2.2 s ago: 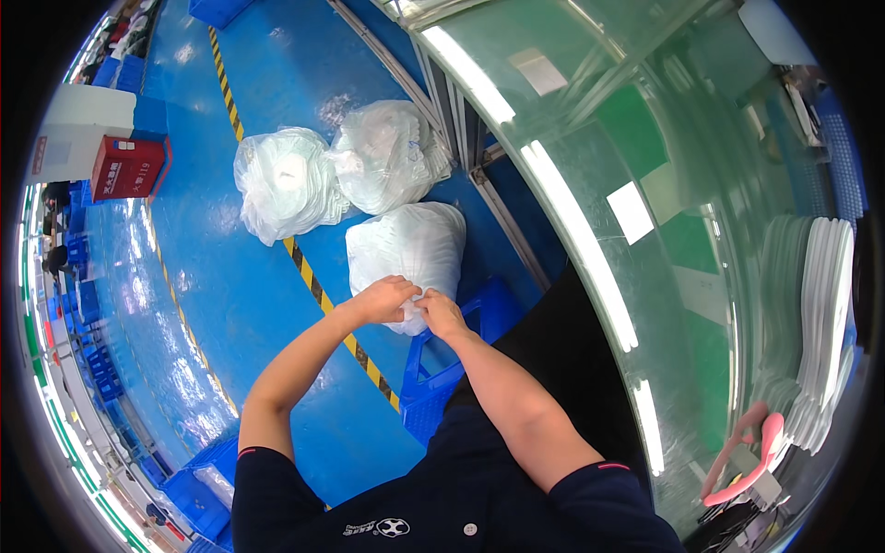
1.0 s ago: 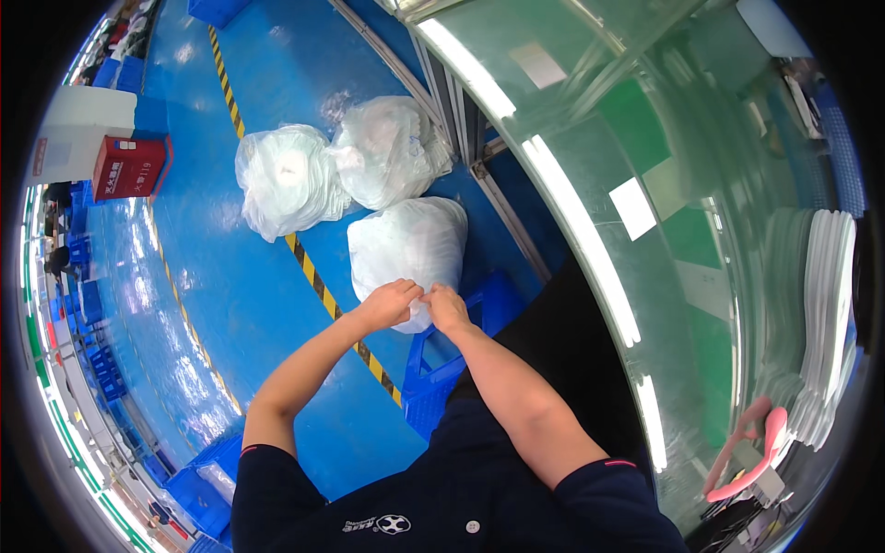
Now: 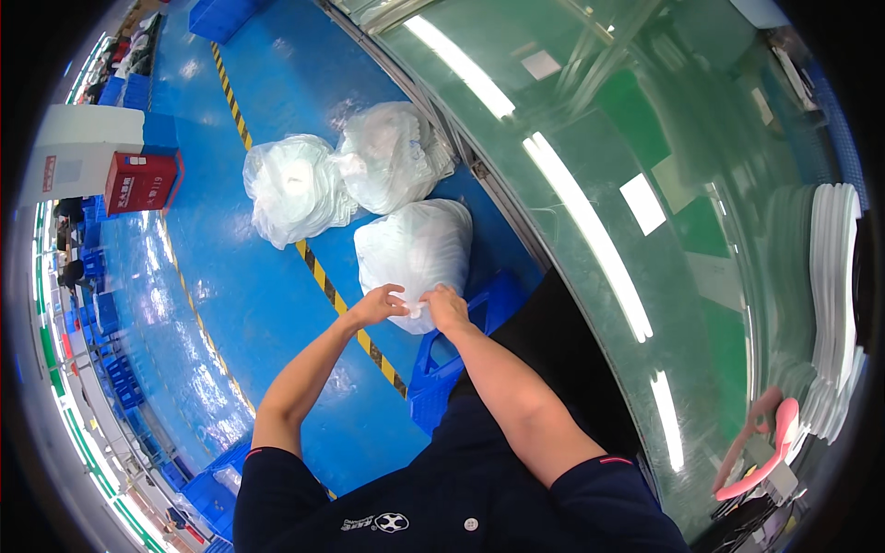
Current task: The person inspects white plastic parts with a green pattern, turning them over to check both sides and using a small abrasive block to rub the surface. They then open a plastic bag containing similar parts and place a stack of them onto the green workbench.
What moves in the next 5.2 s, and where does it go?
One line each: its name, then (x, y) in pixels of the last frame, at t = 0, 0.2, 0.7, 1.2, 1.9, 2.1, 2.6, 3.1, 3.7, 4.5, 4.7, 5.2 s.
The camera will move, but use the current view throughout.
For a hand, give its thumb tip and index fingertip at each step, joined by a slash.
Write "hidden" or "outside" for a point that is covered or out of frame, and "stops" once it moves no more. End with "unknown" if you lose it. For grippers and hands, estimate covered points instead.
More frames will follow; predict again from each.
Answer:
left hand: (405, 312)/(405, 289) (416, 313)/(415, 294) (412, 306)/(416, 282) (412, 309)/(411, 282) (408, 309)/(410, 296) (413, 307)/(414, 297) (412, 316)/(408, 299) (427, 311)/(406, 309) (400, 310)/(389, 305) (386, 299)/(380, 290) (395, 296)/(386, 276) (412, 279)/(403, 284)
right hand: (432, 304)/(424, 303) (436, 304)/(429, 302) (437, 299)/(430, 293) (443, 301)/(437, 294) (437, 301)/(429, 298) (433, 307)/(429, 301) (437, 300)/(433, 288) (447, 291)/(442, 281) (452, 290)/(448, 280) (455, 284)/(452, 274) stops

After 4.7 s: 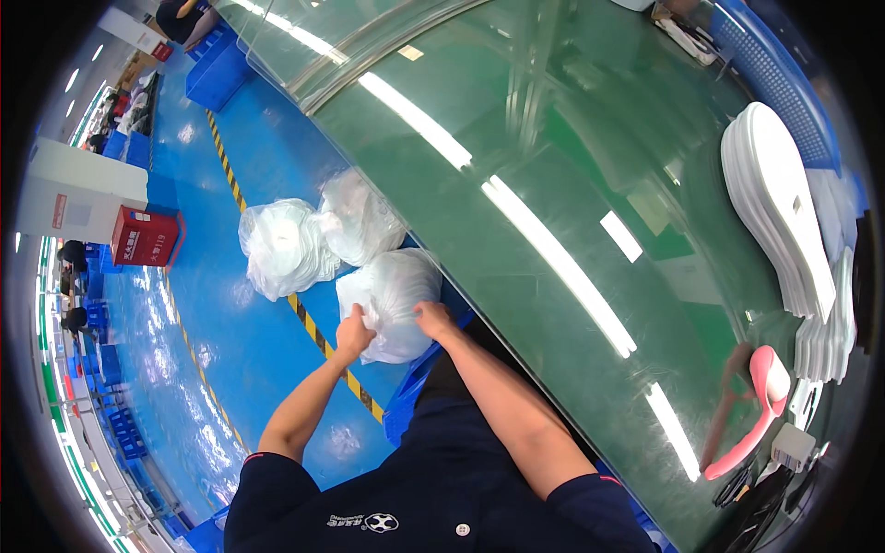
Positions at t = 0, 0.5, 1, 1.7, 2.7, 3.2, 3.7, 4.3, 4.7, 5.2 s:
translucent plastic bag of parts: (390, 303) (385, 301) (388, 302) (386, 302) (386, 303) (373, 314) (377, 313) (380, 309) (371, 312) (363, 310)
left hand: (370, 332)/(361, 314) (385, 317)/(378, 323) (366, 327)/(358, 325) (375, 334)/(366, 332) (379, 325)/(350, 320) (300, 395)/(288, 394) (377, 359)/(366, 353) (406, 336)/(411, 331) (355, 313)/(356, 301) (392, 335)/(392, 331)
right hand: (420, 314)/(418, 306) (418, 315)/(416, 307) (421, 315)/(420, 307) (417, 313)/(415, 306) (418, 316)/(416, 309) (420, 313)/(417, 306) (422, 314)/(420, 306) (415, 331)/(418, 318) (421, 339)/(422, 314) (415, 349)/(418, 327)

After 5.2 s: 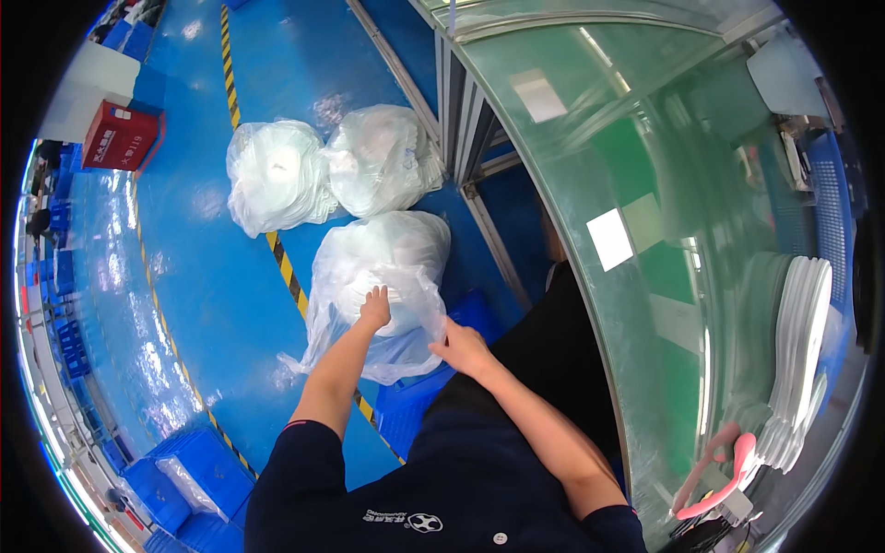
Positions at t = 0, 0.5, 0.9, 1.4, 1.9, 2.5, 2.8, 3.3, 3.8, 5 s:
translucent plastic bag of parts: (379, 288) (383, 281) (382, 284) (384, 280) (383, 281) (380, 284) (382, 289) (390, 295) (416, 307) (384, 303)
stack of white green-patterned plastic parts: (380, 301) (380, 301) (380, 301) (383, 301) (386, 310) (383, 314) (378, 308) (395, 335) (378, 502) (710, 169)
left hand: (385, 304)/(384, 298) (389, 300)/(388, 295) (392, 330)/(394, 299) (394, 330)/(394, 307) (376, 337)/(386, 305) (399, 336)/(399, 321) (398, 330)/(396, 317) (374, 356)/(357, 330) outside/(107, 421) (640, 234)/(720, 127)
right hand: (434, 346)/(438, 319) (443, 347)/(447, 324) (444, 350)/(449, 332) (446, 350)/(450, 331) (447, 352)/(449, 334) (445, 349)/(448, 335) (444, 351)/(447, 334) (447, 331)/(452, 308) (438, 322)/(435, 304) (453, 427)/(437, 387)

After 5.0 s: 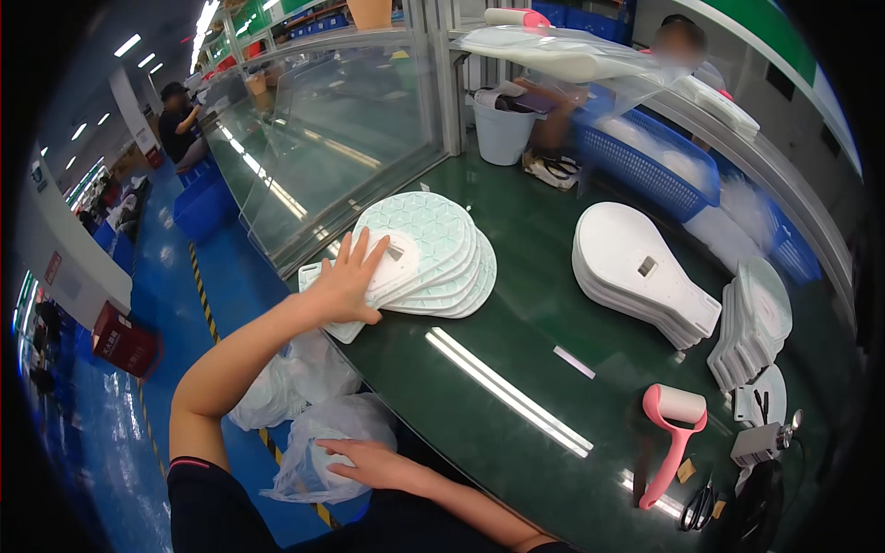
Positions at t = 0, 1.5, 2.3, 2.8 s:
stack of white green-patterned plastic parts: (408, 263) (420, 225) (436, 215) (436, 215)
left hand: (375, 321)/(387, 242) (414, 212)/(382, 184) (334, 316)/(328, 274) (348, 465)/(347, 460)
right hand: (337, 467)/(321, 441) (465, 242)/(463, 250) (412, 303)/(403, 282) (379, 327)/(373, 318)

